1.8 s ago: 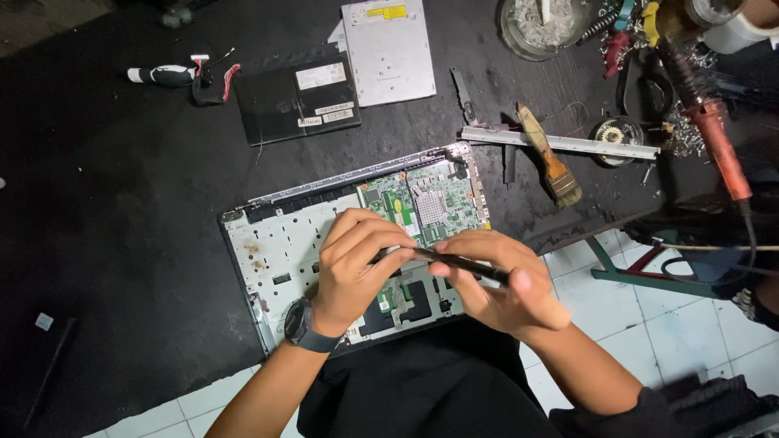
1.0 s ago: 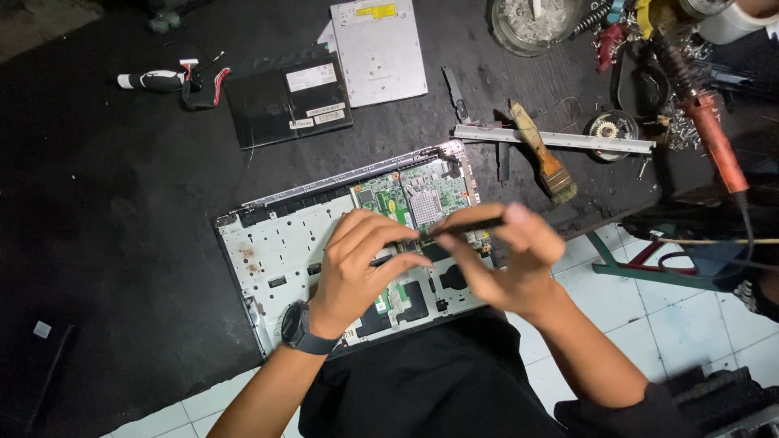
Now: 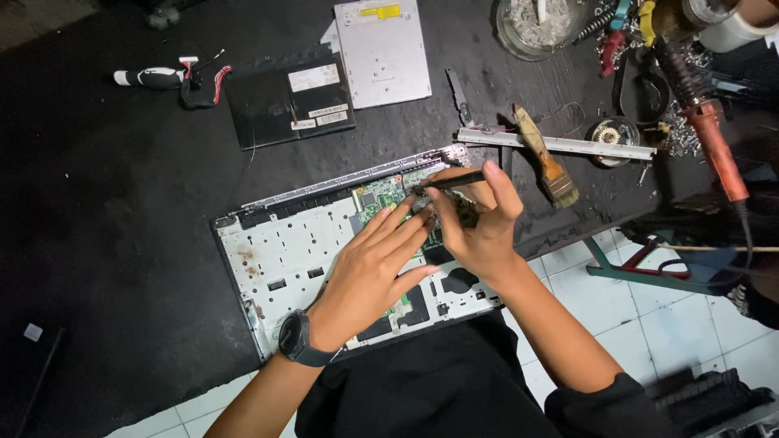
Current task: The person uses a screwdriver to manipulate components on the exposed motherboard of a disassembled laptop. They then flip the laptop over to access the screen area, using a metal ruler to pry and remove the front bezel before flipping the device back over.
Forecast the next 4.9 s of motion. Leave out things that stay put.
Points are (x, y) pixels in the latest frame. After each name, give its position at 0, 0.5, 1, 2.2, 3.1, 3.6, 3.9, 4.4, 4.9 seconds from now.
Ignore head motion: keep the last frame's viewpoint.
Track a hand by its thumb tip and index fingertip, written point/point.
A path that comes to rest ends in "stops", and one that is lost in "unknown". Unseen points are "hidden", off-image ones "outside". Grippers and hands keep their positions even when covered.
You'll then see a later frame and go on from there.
black precision screwdriver: (453, 180) (425, 192) (428, 195) (424, 188) (415, 196) (411, 199) (448, 183) (572, 235) (496, 323)
left hand: (437, 268)/(428, 229) (450, 283)/(446, 234) (445, 278)/(446, 231) (445, 279)/(441, 238) (444, 279)/(438, 238) (442, 279)/(437, 238) (444, 278)/(440, 237) (436, 271)/(454, 236) (388, 305)/(390, 256)
right hand: (435, 191)/(488, 160) (420, 199)/(440, 185) (423, 198)/(446, 185) (411, 201)/(432, 159) (414, 202)/(425, 189) (415, 199)/(409, 184) (430, 187)/(468, 146) (561, 253)/(622, 230) (485, 320)/(485, 315)

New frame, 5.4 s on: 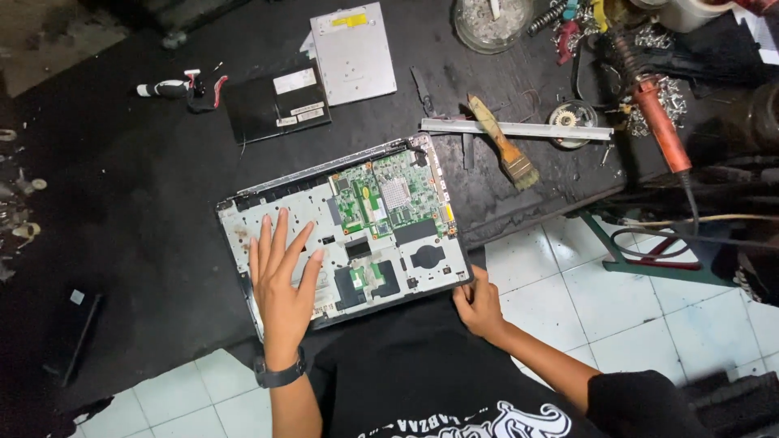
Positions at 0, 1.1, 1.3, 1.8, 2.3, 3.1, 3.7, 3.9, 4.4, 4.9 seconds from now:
black precision screwdriver: (470, 282) (466, 282) (469, 283) (481, 293) (488, 296) (510, 320) (494, 294) (490, 290) (515, 294) (454, 119)
left hand: (322, 251)/(313, 225) (318, 255)/(315, 233) (316, 256)/(315, 235) (314, 265)/(319, 245) (314, 266)/(319, 247) (307, 257)/(314, 249) (310, 252)/(317, 243) (309, 252)/(317, 244) (282, 260)/(289, 255) (272, 315)/(282, 305)
right hand: (460, 284)/(460, 272) (458, 286)/(460, 268) (461, 285)/(463, 267) (476, 304)/(484, 289) (482, 306)/(492, 294) (498, 328)/(513, 318) (485, 302)/(497, 289) (481, 300)/(493, 286) (509, 298)/(534, 309) (464, 138)/(471, 126)

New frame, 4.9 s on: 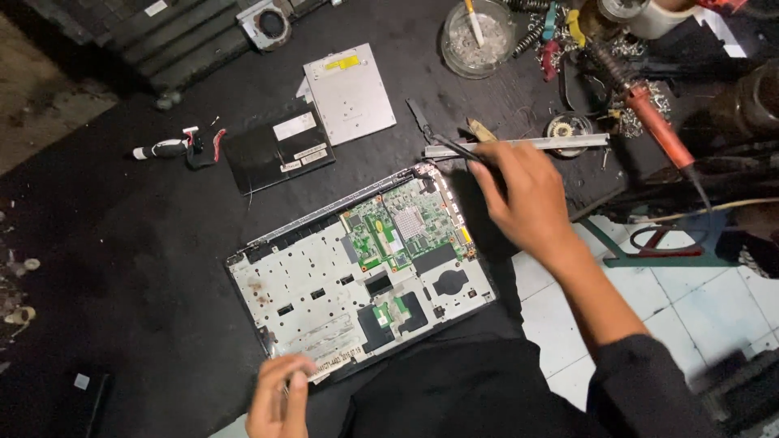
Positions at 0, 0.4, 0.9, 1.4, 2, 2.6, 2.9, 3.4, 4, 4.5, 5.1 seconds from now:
black precision screwdriver: (460, 150) (442, 142) (445, 119) (455, 190) (454, 206) stops
disassembled Acer laptop: (362, 275) (362, 275) (362, 275) (362, 275) (362, 275) (358, 280) (358, 282) (360, 282) (332, 244) (327, 222) (331, 217)
left hand: (302, 375)/(311, 362) (352, 397)/(367, 395) (352, 392)/(368, 384) (310, 391)/(326, 403) (303, 421)/(274, 397) outside/(268, 412) (275, 426)/(275, 403) (376, 405)/(360, 383) (376, 407)/(359, 360) (375, 413)/(355, 364) (284, 390)/(277, 371)
right hand: (475, 167)/(479, 154) (459, 152)/(459, 139) (450, 138)/(455, 123) (468, 207)/(476, 188) (481, 312)/(492, 275) (470, 318)/(490, 285) (434, 324)/(418, 324) (427, 341)/(418, 333) (339, 135)/(339, 149) (292, 92)/(300, 87) (545, 121)/(549, 108)

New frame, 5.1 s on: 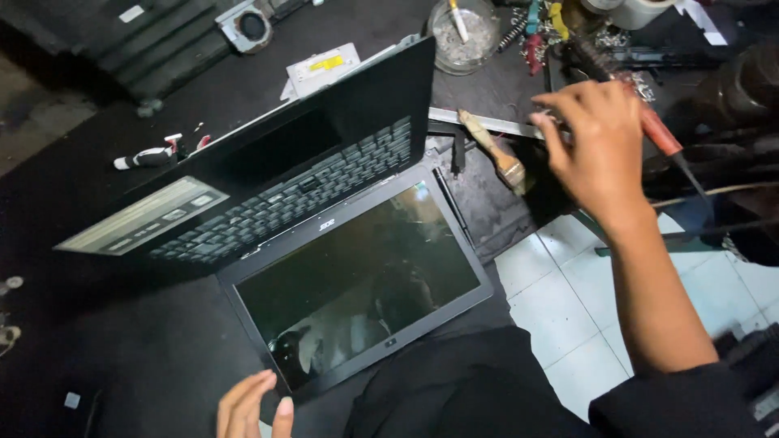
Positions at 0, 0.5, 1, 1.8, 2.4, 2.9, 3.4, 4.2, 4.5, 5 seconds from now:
long silver ruler-like strip: (511, 128) (515, 141) (522, 123) (296, 256) (282, 240) (302, 243) (310, 238) (280, 238) (285, 234) (300, 223)
left hand: (284, 397)/(276, 378) (331, 341)/(333, 330) (328, 343)/(332, 332) (275, 309)/(244, 281) (287, 287)/(239, 264) (282, 285)/(272, 281) (283, 284)/(275, 283) (277, 287)/(235, 267) (283, 285)/(238, 265) (286, 287)/(240, 266)
right hand: (536, 115)/(540, 101) (518, 149)/(535, 137) (578, 151)/(593, 142) (360, 229)/(356, 226) (338, 218)/(333, 215) (353, 221)/(347, 229) (360, 219)/(350, 225) (338, 218)/(333, 222) (332, 222)/(333, 226) (402, 189)/(412, 179)

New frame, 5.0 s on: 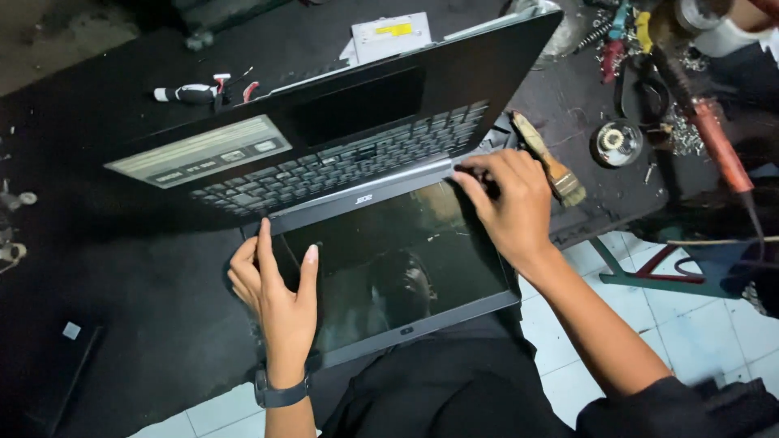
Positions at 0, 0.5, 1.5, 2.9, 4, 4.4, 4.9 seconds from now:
left hand: (313, 253)/(270, 224) (316, 254)/(275, 222) (321, 253)/(277, 220) (309, 251)/(269, 219) (313, 250)/(270, 223) (316, 251)/(271, 219) (334, 251)/(280, 216)
right hand: (453, 175)/(464, 166) (448, 162)/(459, 165) (439, 194)/(447, 160) (448, 180)/(442, 181) (444, 168)/(437, 170) (451, 179)/(440, 170) (457, 212)/(424, 188)

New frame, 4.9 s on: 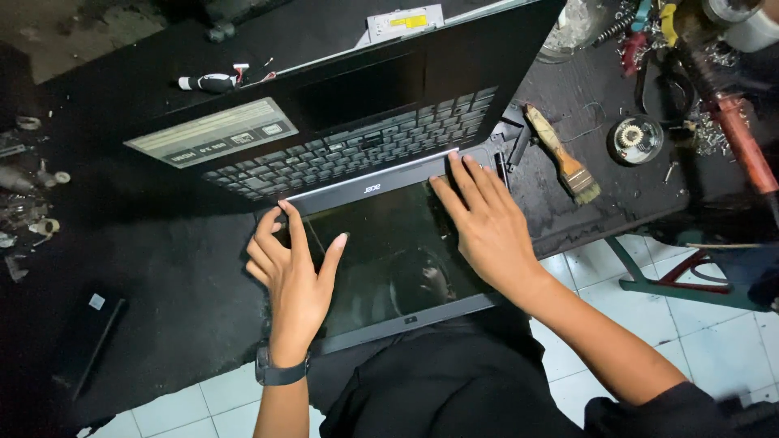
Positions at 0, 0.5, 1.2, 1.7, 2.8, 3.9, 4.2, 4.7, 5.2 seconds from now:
disassembled Acer laptop: (369, 183) (369, 183) (378, 209) (387, 246) stops
left hand: (342, 237)/(292, 200) (178, 203)/(71, 168) (169, 245)/(137, 201) (172, 366)/(216, 306) (313, 339)/(316, 300) (350, 173)/(352, 169) (351, 173)/(356, 169) (302, 182)/(302, 183) (300, 184)/(300, 187)
right hand: (466, 205)/(433, 179) (568, 78)/outside (548, 121)/(576, 56) (571, 231)/(569, 213) (522, 307)/(515, 280) (419, 156)/(420, 152) (420, 153)/(417, 151) (437, 152)/(439, 145) (440, 151)/(441, 148)

